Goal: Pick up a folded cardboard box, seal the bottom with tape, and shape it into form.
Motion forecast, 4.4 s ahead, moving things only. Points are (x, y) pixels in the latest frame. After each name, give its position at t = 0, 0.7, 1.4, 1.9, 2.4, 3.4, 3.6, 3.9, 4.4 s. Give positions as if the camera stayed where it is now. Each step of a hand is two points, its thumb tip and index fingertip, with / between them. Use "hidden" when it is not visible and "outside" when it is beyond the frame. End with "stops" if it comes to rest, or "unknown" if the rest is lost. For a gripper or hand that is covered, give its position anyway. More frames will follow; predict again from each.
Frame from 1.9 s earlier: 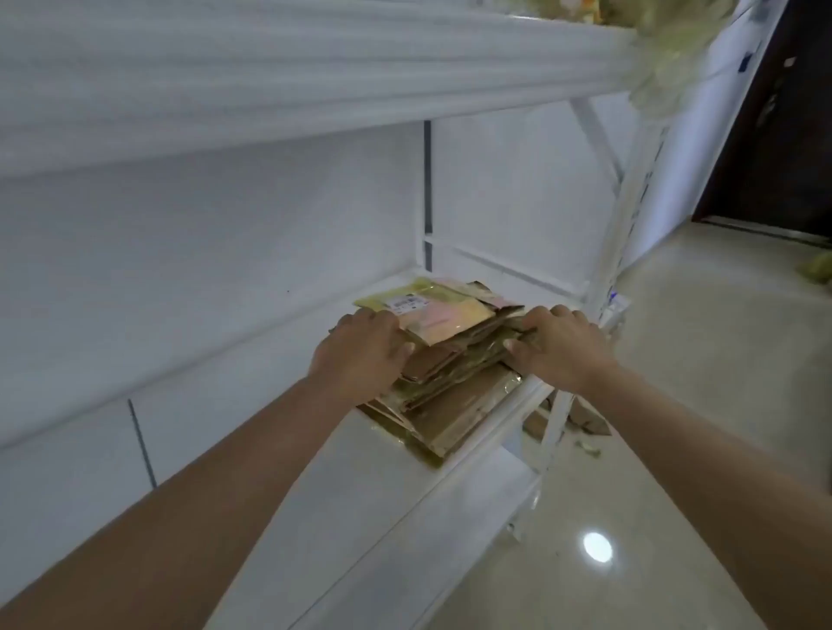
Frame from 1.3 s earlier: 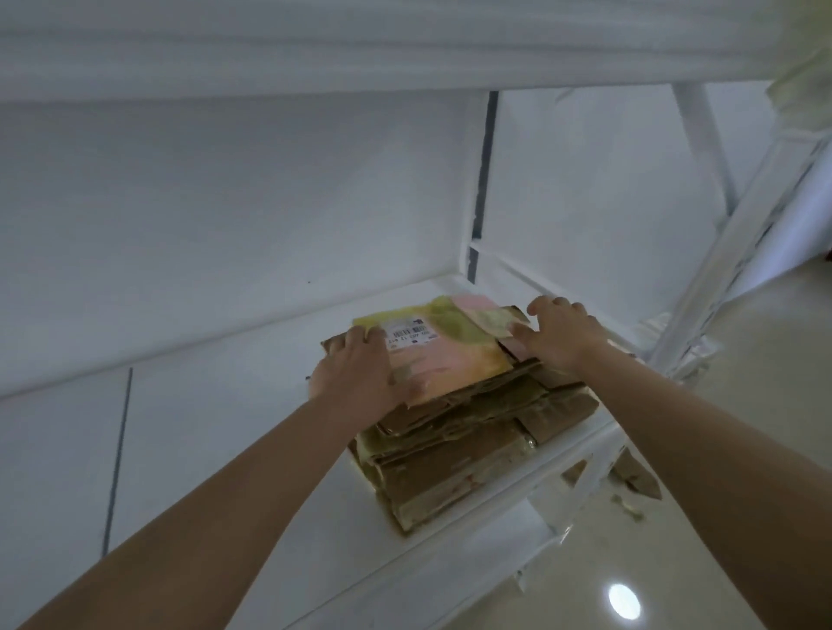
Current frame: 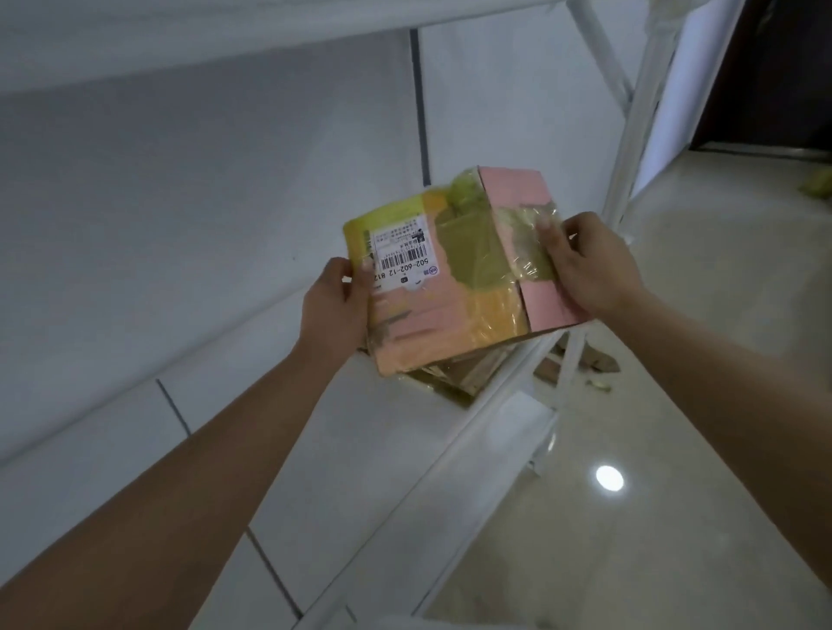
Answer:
pink and yellow cardboard box: (462, 270) outside hidden outside outside outside outside hidden hidden
left hand: (364, 257)/(362, 279) outside unknown
right hand: (541, 217)/(557, 240) (480, 585)/(419, 620) unknown

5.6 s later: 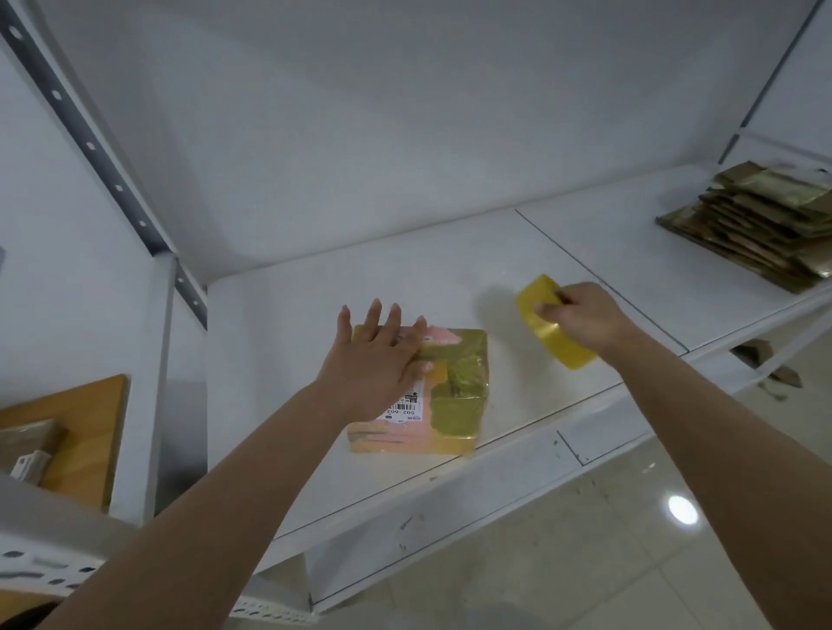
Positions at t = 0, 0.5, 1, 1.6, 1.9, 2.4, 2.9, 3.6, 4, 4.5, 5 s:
pink and yellow cardboard box: (422, 390) (426, 405) (430, 398) (426, 399) (431, 399) (433, 399) (429, 401) (435, 390) (447, 393) (437, 341) (426, 343)
yellow packing tape roll: (556, 322) (468, 335) (478, 329) (435, 335) (437, 334) (437, 340) (421, 331) (589, 400) (568, 412) (541, 396) (530, 400)
left hand: (425, 355)/(419, 312) (395, 275)/(440, 300) (362, 292)/(382, 280) (343, 350)/(383, 362) (348, 363)/(383, 372) (362, 390)/(360, 372) (376, 346)/(403, 340) (395, 343)/(403, 321) (466, 344)/(453, 298) (473, 353)/(480, 315) (350, 328)/(366, 317)
right hand: (530, 307)/(539, 313) (418, 266)/(437, 310) (443, 286)/(448, 311) (363, 292)/(413, 312) (366, 290)/(413, 311) (364, 294)/(409, 311) (417, 275)/(416, 311) (515, 349)/(559, 372) (506, 355)/(538, 380) (503, 332)/(525, 361) (486, 345)/(517, 359)

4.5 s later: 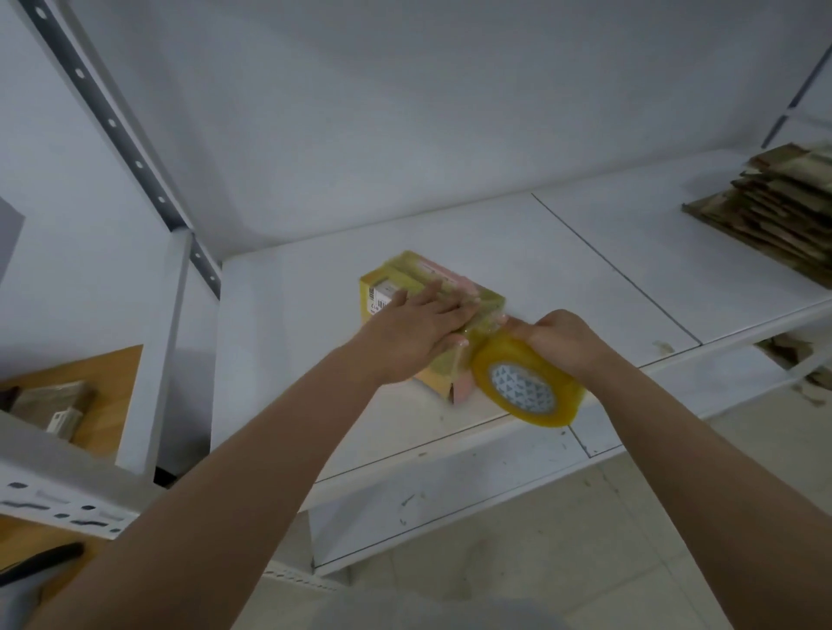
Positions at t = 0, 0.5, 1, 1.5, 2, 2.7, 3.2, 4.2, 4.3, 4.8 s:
pink and yellow cardboard box: (432, 322) (420, 323) (420, 323) (425, 326) (427, 334) (427, 333) (428, 334) (434, 350) (430, 355) (414, 360)
yellow packing tape roll: (528, 379) (521, 384) (519, 385) (530, 384) (598, 451) (580, 449) (569, 460) (588, 426) (580, 414) (539, 396)
yellow utility knife: (285, 413) (285, 413) (320, 392) (485, 270) (487, 313) (501, 364) (489, 319) (467, 329) (458, 337) (400, 300)
left hand: (463, 334)/(475, 297) (344, 305)/(360, 294) (304, 400)/(305, 409) (478, 268)/(478, 302) (480, 309)/(473, 329) (494, 353)/(470, 363) (480, 328)/(467, 335) (456, 372)/(452, 343) (441, 381)/(436, 343) (424, 309)/(413, 327)
right hand: (496, 315)/(519, 346) (480, 328)/(512, 344) (480, 328)/(514, 345) (505, 320)/(518, 338) (530, 384)/(551, 397) (534, 383)/(534, 386) (524, 390)/(532, 393) (543, 358)/(540, 361) (537, 344)/(534, 346) (496, 330)/(486, 335)

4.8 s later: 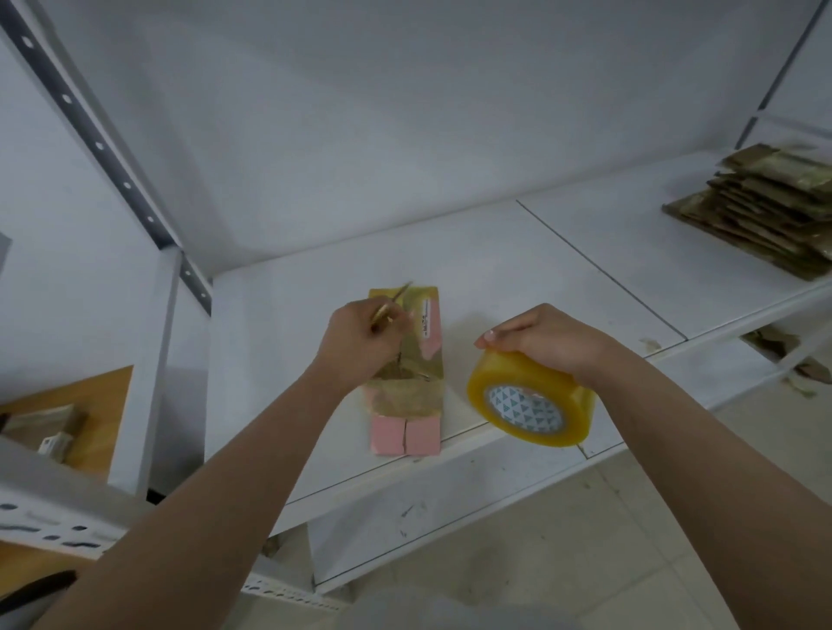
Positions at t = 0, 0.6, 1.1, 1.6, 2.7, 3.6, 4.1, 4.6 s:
yellow packing tape roll: (529, 396) (524, 388) (529, 395) (530, 401) (513, 415) (562, 422) (559, 434) (582, 453)
yellow utility knife: (387, 307) (417, 288) (331, 320) (319, 353) (332, 322) (452, 354) (473, 366) (440, 342)
left hand: (413, 316)/(403, 333) (444, 302)/(422, 326) (361, 318)/(349, 347) (340, 345)/(331, 372) (354, 319)/(347, 334) (453, 349)/(442, 385) (472, 356)/(448, 384) (445, 366)/(432, 364)
right hand: (484, 332)/(474, 338) (501, 327)/(497, 334) (488, 338)/(490, 346) (460, 355)/(495, 356) (451, 378)/(472, 371) (495, 373)/(495, 380) (498, 377)/(496, 384) (524, 393)/(534, 406)

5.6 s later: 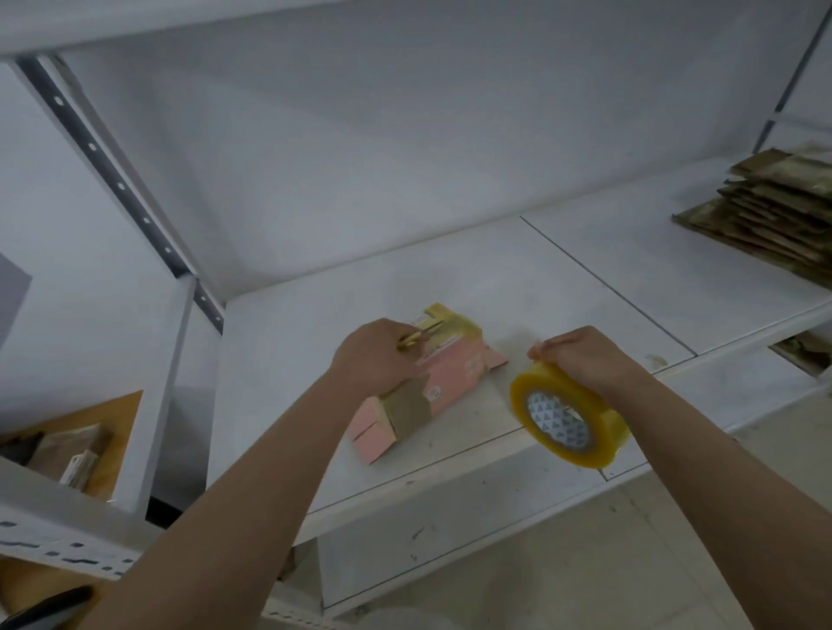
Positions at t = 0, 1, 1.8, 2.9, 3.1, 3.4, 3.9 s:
pink and yellow cardboard box: (424, 379) (401, 389) (391, 393) stops
yellow packing tape roll: (567, 416) (552, 411) (524, 387) (522, 402) (511, 408) (521, 404) (552, 424)
yellow utility knife: (416, 338) (433, 351) (405, 306) (363, 318) (357, 332) (354, 333) (312, 374)
left hand: (423, 342)/(422, 357) (448, 399)/(425, 350) (445, 302)/(435, 318) (379, 320)/(360, 347) (378, 325)/(356, 360) (369, 342)/(349, 372) (330, 369)/(315, 402)
right hand: (527, 346)/(531, 356) (512, 345)/(523, 355) (477, 309)/(474, 323) (464, 345)/(485, 340) (472, 344)/(483, 352) (485, 341)/(493, 351) (473, 380)/(505, 373)

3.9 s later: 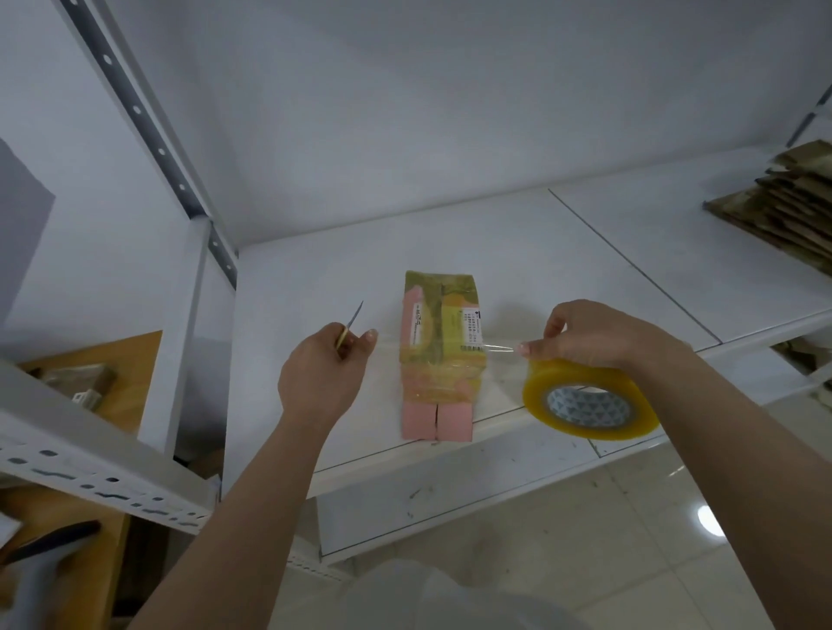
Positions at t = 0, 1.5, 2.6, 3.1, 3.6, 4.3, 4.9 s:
yellow packing tape roll: (590, 397) (563, 404) (597, 407) (604, 410) (609, 416) (602, 371) (588, 360)
yellow utility knife: (347, 329) (472, 283) (514, 357) (493, 329) (494, 327) (514, 275) (527, 281)
left hand: (366, 325)/(348, 357) (465, 280)/(474, 314) (512, 348)/(493, 377) (486, 329)/(480, 357) (508, 368)/(481, 356) (548, 290)/(539, 304) (578, 300)/(571, 296)
right hand: (513, 348)/(543, 344) (487, 365)/(517, 355) (531, 354)/(532, 359) (558, 344)/(552, 349) (568, 345)/(558, 352) (585, 293)/(568, 304) (575, 279)/(554, 283)

